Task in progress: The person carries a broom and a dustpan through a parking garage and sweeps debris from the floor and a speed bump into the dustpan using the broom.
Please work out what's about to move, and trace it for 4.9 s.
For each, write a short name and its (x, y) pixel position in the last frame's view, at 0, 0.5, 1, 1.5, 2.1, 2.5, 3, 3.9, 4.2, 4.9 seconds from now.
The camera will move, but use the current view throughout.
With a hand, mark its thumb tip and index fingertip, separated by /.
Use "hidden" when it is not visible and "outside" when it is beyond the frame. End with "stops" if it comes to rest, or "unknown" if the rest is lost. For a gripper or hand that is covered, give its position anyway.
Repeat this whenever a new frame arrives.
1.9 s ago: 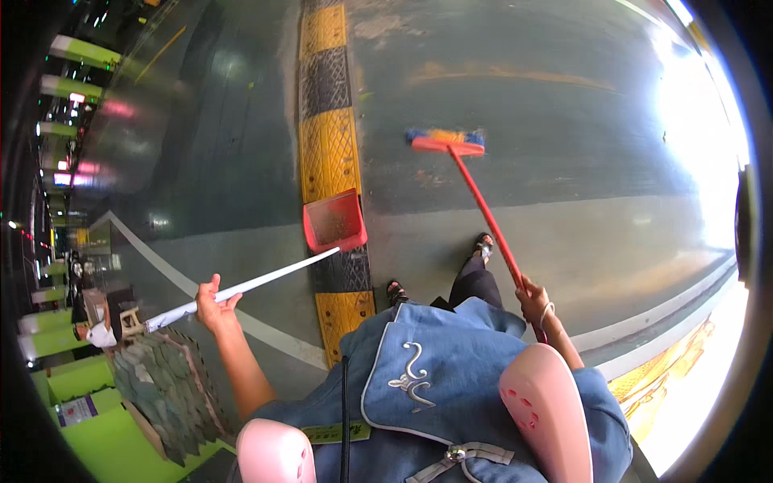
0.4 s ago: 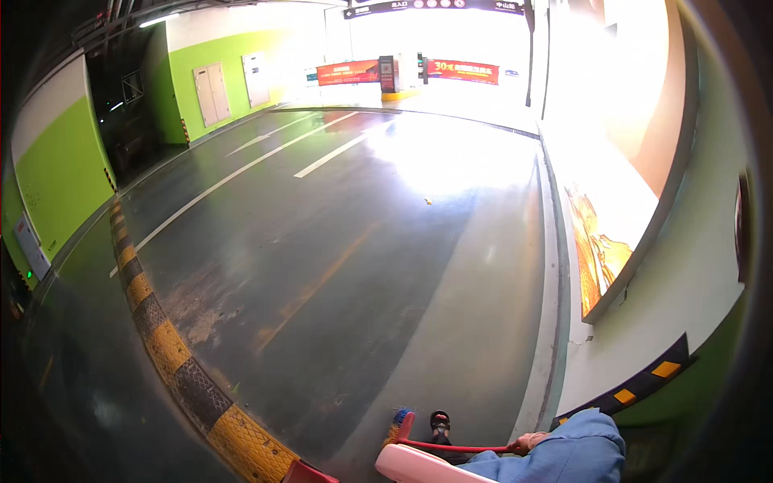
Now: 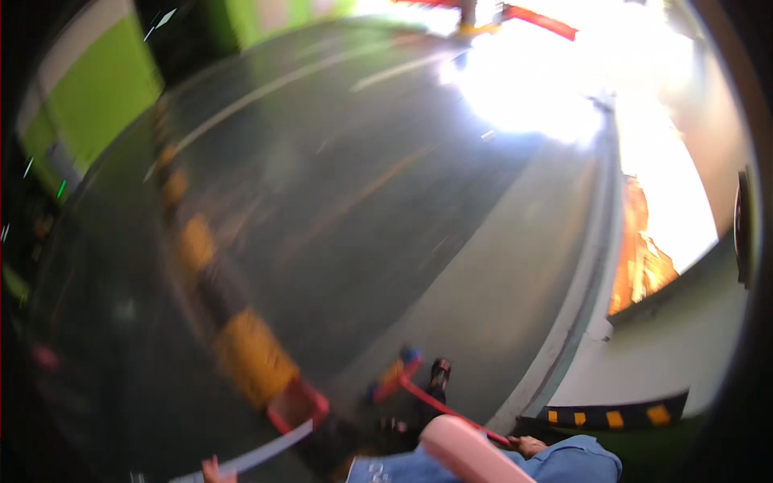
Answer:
red broom with blue and yellow bristles: (432, 402) (340, 339) (311, 347) (291, 338) (280, 299) (292, 292) (285, 255) (385, 231) (347, 205) (310, 196)
red dustpan with long white handle: (298, 409) (283, 404) (255, 403) (245, 388) (216, 339) (215, 313) (230, 299) (271, 282) (291, 270) (279, 232)
left hand: (205, 450)/(207, 447) (218, 469)/(217, 471) outside (201, 475)/(204, 479) (148, 415)/(152, 423) (139, 372)/(141, 378) (137, 336)/(137, 344) (151, 294)/(150, 300) (156, 277)/(153, 284) (196, 264)/(195, 270)
right hand: (504, 441)/(504, 440) (411, 389)/(410, 387) (362, 379)/(360, 374) (334, 380)/(331, 377) (320, 324)/(322, 324) (368, 327)/(367, 323) (320, 299)/(326, 299) (419, 281)/(421, 278) (389, 241)/(389, 241) (354, 215)/(356, 220)

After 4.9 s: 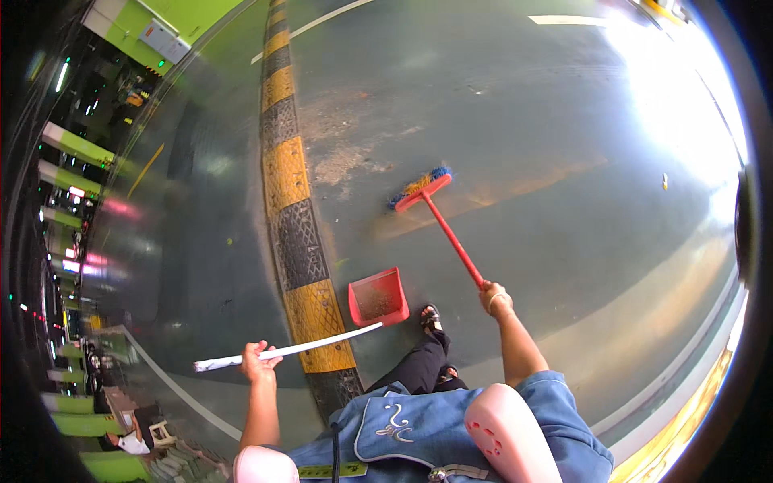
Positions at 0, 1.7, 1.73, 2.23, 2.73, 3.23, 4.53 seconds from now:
red broom with blue and yellow bristles: (443, 225) (377, 204) (379, 211) (327, 214) (360, 286) (330, 232) (284, 213)
red dustpan with long white handle: (378, 301) (295, 279) (291, 282) (259, 283) (256, 287) (256, 286) (267, 273)
left hand: (255, 344)/(254, 349) (215, 369)/(217, 373) (213, 370)/(216, 375) (203, 353)/(204, 356) (197, 347)/(198, 349) (198, 347)/(199, 350) (196, 364)/(199, 368)
right hand: (487, 293)/(487, 294) (435, 253)/(440, 249) (438, 262)/(442, 258) (354, 254)/(356, 254) (436, 327)/(428, 317) (370, 273)/(369, 260) (308, 176)/(306, 180)

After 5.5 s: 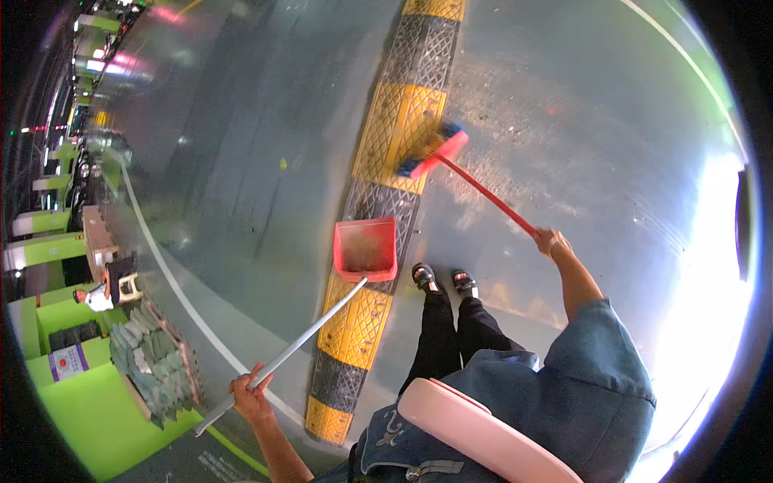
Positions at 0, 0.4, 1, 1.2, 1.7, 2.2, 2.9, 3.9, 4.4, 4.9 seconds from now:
red broom with blue and yellow bristles: (477, 186) (492, 161) (467, 108) (501, 113) (479, 76) (559, 72) (539, 36) (531, 160) (560, 112) (599, 151)
red dustpan with long white handle: (365, 252) (365, 207) (386, 171) (384, 169) (390, 172) (394, 171) (398, 174) (403, 170) (406, 174) (416, 171)
left hand: (244, 377)/(247, 378) (244, 289)/(245, 290) (233, 266)/(233, 269) (235, 267)/(234, 270) (226, 272)/(229, 276) (219, 259)/(224, 262) (221, 247)/(223, 248) (229, 231)/(227, 235) (222, 218)/(221, 225) (226, 181)/(231, 190)
right hand: (535, 234)/(535, 233) (548, 237)/(547, 230) (513, 160)/(515, 164) (565, 172)/(562, 178) (509, 128)/(507, 128) (578, 127)/(576, 128) (520, 55)/(519, 60) (561, 284)/(560, 287) (562, 174)/(563, 176) (605, 223)/(602, 224)

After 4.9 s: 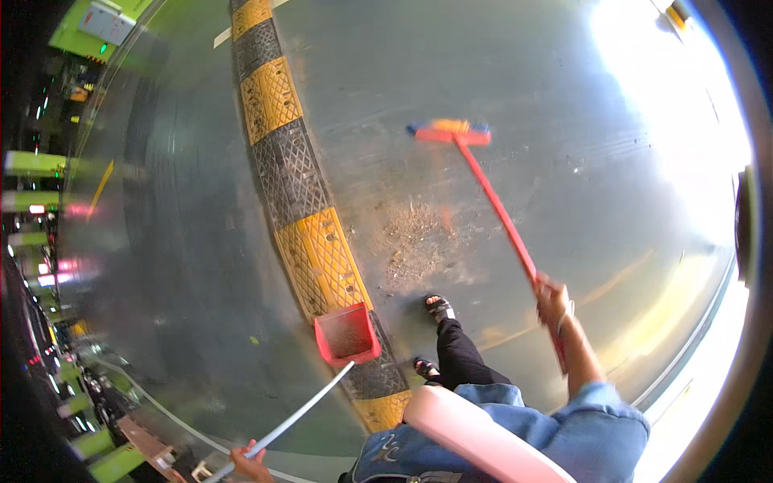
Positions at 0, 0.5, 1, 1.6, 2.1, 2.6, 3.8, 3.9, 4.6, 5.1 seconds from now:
red broom with blue and yellow bristles: (498, 205) (511, 177) (539, 298) (638, 282) (645, 239) (666, 212) (604, 153) (609, 185) (621, 212) (571, 281)
red dustpan with long white handle: (347, 337) (355, 335) (369, 360) (451, 338) (564, 258) (605, 214) (556, 219) (561, 223) (545, 299) (496, 373)
left hand: (233, 445)/(240, 446) (224, 440)/(232, 437) (241, 441)/(247, 437) (318, 474)/(318, 471) (426, 402)/(419, 409) (572, 307)/(564, 311) (540, 397)/(546, 393) (539, 395)/(540, 393) (497, 460)/(497, 462) (457, 478)/(458, 477)
right hand: (538, 284)/(536, 281) (521, 247)/(524, 243) (553, 376)/(552, 365) (613, 301)/(617, 301) (642, 281)/(639, 275) (653, 232)/(653, 231) (634, 215)/(631, 209) (646, 249)/(642, 242) (618, 258)/(618, 255) (591, 305)/(591, 305)

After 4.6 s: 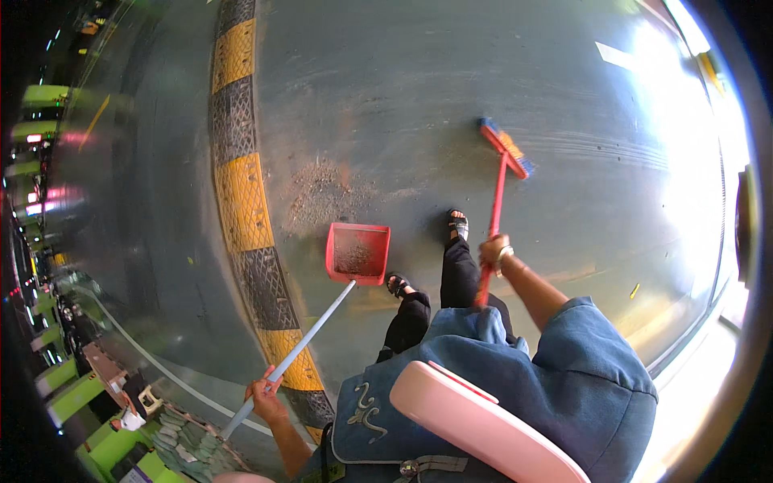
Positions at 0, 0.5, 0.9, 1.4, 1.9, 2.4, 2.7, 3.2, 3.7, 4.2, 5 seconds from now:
red broom with blue and yellow bristles: (499, 196) (360, 239) (427, 105) (374, 173) (281, 148) (295, 195) (266, 183) (267, 193) (286, 218) (299, 225) (281, 259)
red dustpan with long white handle: (358, 256) (305, 311) (305, 286) (299, 283) (280, 295) (266, 310) (267, 306) (260, 313) (261, 323) (293, 350) (308, 378)
left hand: (261, 380)/(263, 384) (259, 396)/(262, 397) (254, 405)/(262, 404) (254, 404)/(261, 402) (257, 402)/(265, 402) (258, 402)/(265, 402) (256, 402)/(263, 402) (255, 401)/(262, 401) (264, 406)/(271, 405) (312, 444)/(316, 442) (337, 450)/(341, 449)
right hand: (483, 246)/(485, 243) (387, 274)/(388, 274) (425, 147)/(425, 148) (444, 228)/(436, 215) (317, 174)/(315, 168) (364, 200)/(354, 190) (306, 193)/(307, 188) (328, 188)/(318, 181) (349, 203)/(336, 200) (356, 205)/(349, 200) (336, 242)/(328, 234)

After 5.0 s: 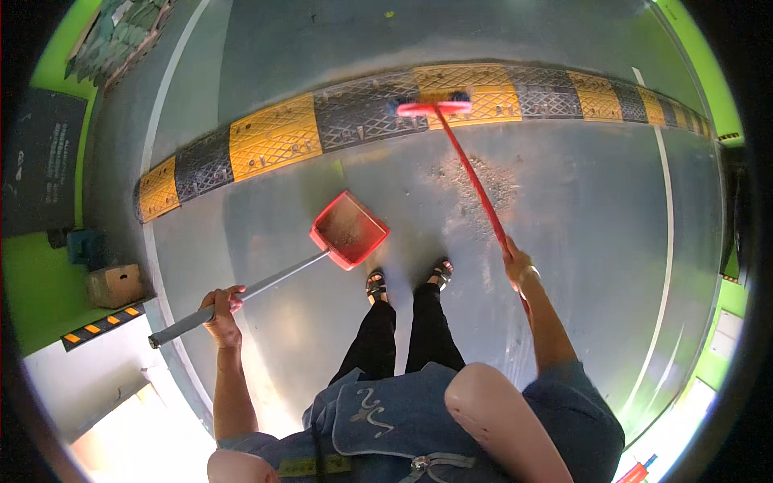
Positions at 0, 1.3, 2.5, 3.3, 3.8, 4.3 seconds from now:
red broom with blue and yellow bristles: (471, 173) (317, 182) (327, 225) (285, 226) (284, 238) (238, 215)
red dustpan with long white handle: (349, 232) (284, 258) (271, 270) (241, 285) (228, 297) (235, 290)
left hand: (225, 291)/(231, 299) (204, 343)/(211, 348) (197, 360)/(202, 365) (205, 362)/(213, 367) (205, 368)/(212, 371) (206, 383)/(213, 387)
right hand: (503, 249)/(505, 238) (380, 231)/(377, 217) (356, 248)/(352, 245) (315, 258)/(316, 257) (317, 276)/(317, 265) (280, 231)/(287, 230)

